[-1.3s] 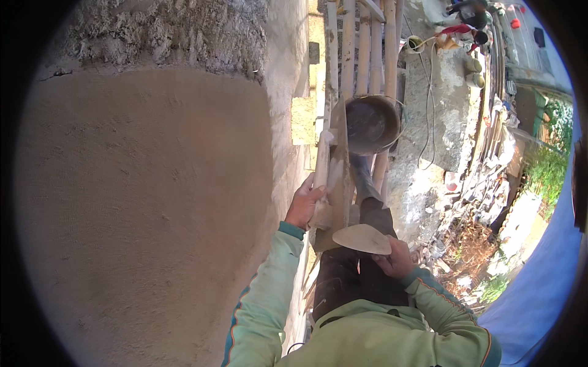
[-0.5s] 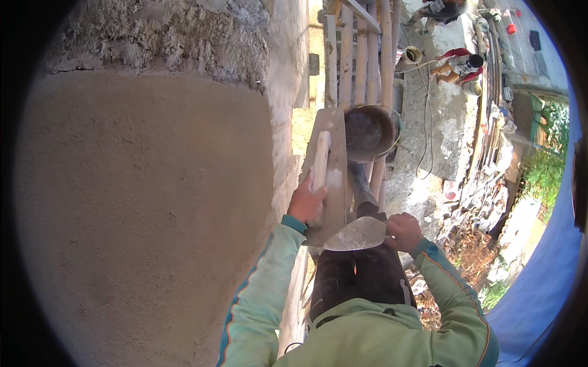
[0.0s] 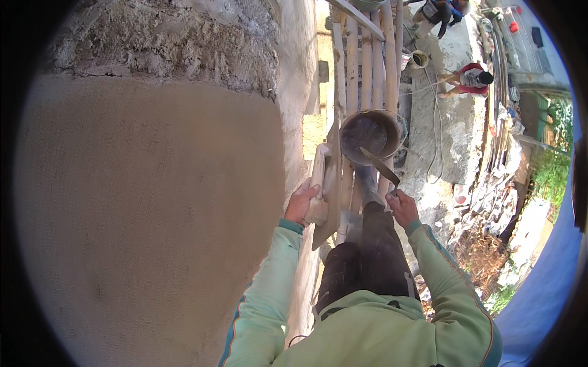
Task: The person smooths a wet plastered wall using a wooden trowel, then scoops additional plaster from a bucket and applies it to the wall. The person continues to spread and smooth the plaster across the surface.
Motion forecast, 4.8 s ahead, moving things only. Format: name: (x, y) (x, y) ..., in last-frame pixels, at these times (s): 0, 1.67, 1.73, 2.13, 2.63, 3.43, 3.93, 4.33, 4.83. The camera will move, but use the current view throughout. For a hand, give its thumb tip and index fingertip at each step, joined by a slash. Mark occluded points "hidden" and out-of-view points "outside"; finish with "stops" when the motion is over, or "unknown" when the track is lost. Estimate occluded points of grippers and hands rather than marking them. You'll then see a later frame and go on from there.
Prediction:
wooden plastering float: (326, 182) (339, 173) (333, 169) (314, 165) (336, 170) (338, 196) (299, 222) (288, 240) (295, 252)
pointed metal trowel: (380, 167) (389, 163) (375, 162) (407, 159) (359, 190) (357, 179) (362, 197) (393, 147) (439, 219)
left hand: (317, 188)/(314, 180) (327, 173)/(331, 168) (330, 171)/(334, 165) (313, 166)/(320, 158) (324, 176)/(343, 168) (318, 222)/(345, 207) (275, 266)/(294, 242) (271, 278)/(272, 249) (284, 278)/(282, 259)
right hand: (388, 197)/(393, 199) (400, 217)/(406, 196) (395, 213)/(400, 188) (411, 206)/(413, 194) (368, 244)/(372, 234) (367, 213)/(364, 214) (384, 216)/(392, 205) (393, 178)/(398, 177) (434, 245)/(434, 249)

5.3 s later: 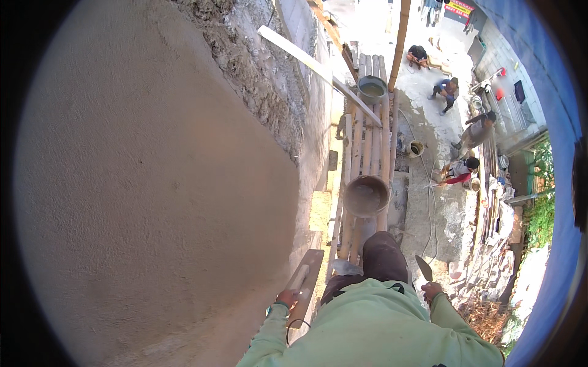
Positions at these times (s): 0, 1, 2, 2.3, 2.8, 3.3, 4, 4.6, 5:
wooden plastering float: (302, 284) (297, 304) (300, 297) (305, 308) (300, 274) (314, 238) (323, 221) (325, 219) (327, 219)
pointed metal trowel: (424, 269) (378, 209) (376, 160) (373, 145) stops
dark plaster bucket: (367, 195) (366, 197) (371, 152) (374, 135) stops
long straightedge bar: (329, 78) (329, 78) (329, 78) (329, 78) (329, 78) (329, 78) (329, 78) (309, 73) (381, 43)
left hand: (298, 297)/(300, 292) (293, 325)/(295, 318) (305, 321)/(304, 314) (311, 331)/(309, 322) (300, 294)/(298, 284) (311, 256)/(311, 247) (331, 244)/(326, 234) unknown
right hand: (421, 288)/(424, 290) (385, 204)/(393, 201) (373, 146)/(375, 147) (372, 152)/(375, 143) (422, 231)/(425, 229) (431, 148)/(431, 144) (339, 103)/(341, 89) (318, 71)/(316, 63) (367, 52)/(370, 46)

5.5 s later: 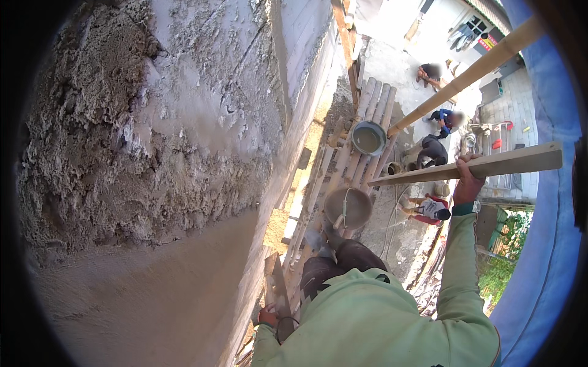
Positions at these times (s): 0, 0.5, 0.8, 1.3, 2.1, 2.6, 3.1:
wooden plastering float: (276, 295) (278, 292) (278, 290) (281, 280) (303, 281) (295, 260) (313, 283)
long straightedge bar: (464, 169) (475, 196) (491, 178) (458, 63) (392, 29) (338, 12) (333, 22)
left hand: (277, 315)/(275, 304) (278, 310)/(276, 299) (279, 309)/(276, 301) (284, 305)/(281, 295) (313, 307)/(309, 299) (298, 291)/(294, 285) (306, 305)/(303, 301)
right hand: (460, 162)/(470, 157) (468, 188)/(481, 182) (487, 168)/(501, 160) (448, 67)/(451, 55) (387, 36)/(389, 30) (343, 28)/(349, 25) (324, 75)/(326, 60)

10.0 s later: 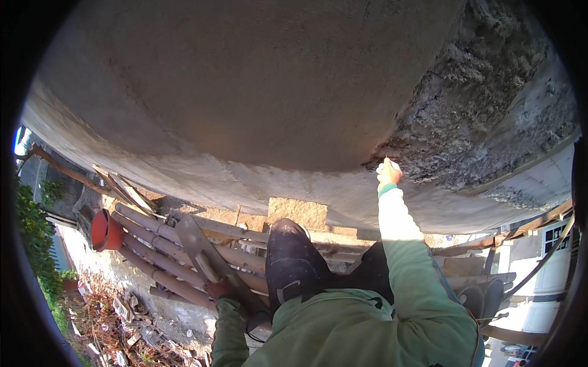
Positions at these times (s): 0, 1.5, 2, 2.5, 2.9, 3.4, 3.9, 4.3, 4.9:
wooden plastering float: (211, 266) (312, 152) (314, 171) (334, 193) (305, 206) (359, 215) (330, 215) (318, 207) (325, 214)
left hand: (226, 279)/(207, 277) (315, 152)/(315, 161) (302, 166)/(309, 176) (338, 193)/(337, 199) (292, 214)/(284, 213) (222, 244)/(196, 243) (222, 246)/(196, 243) stops

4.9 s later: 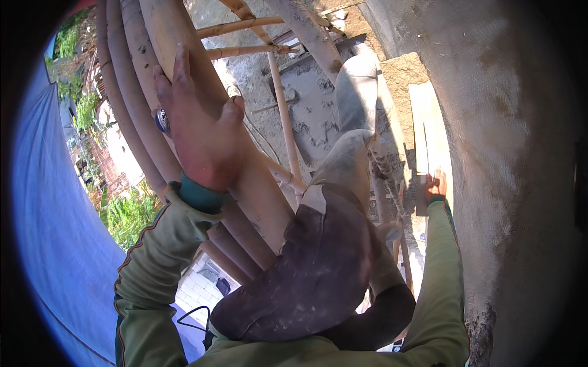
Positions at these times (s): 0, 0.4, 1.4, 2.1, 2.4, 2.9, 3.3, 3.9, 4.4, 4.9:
wooden plastering float: (430, 149) (430, 139) (431, 131) (437, 154) (426, 152) (408, 134) (433, 132) (411, 122) (424, 194) (429, 146)
left hand: (238, 100)/(191, 47) (239, 102)/(191, 49) (237, 104)/(197, 48) (226, 102)/(196, 50) (227, 96)/(196, 48) (232, 101)/(199, 50) (233, 103)/(201, 48) (236, 102)/(204, 46) (234, 102)/(207, 47) (238, 105)/(206, 49)
right hand: (430, 178)/(438, 170) (430, 162)/(438, 153) (432, 150)/(441, 142) (435, 176)/(442, 168) (426, 175)/(430, 169) (412, 137)/(415, 128) (441, 143)/(439, 144) (422, 130)/(414, 130) (429, 189)/(428, 185) (434, 146)/(442, 141)

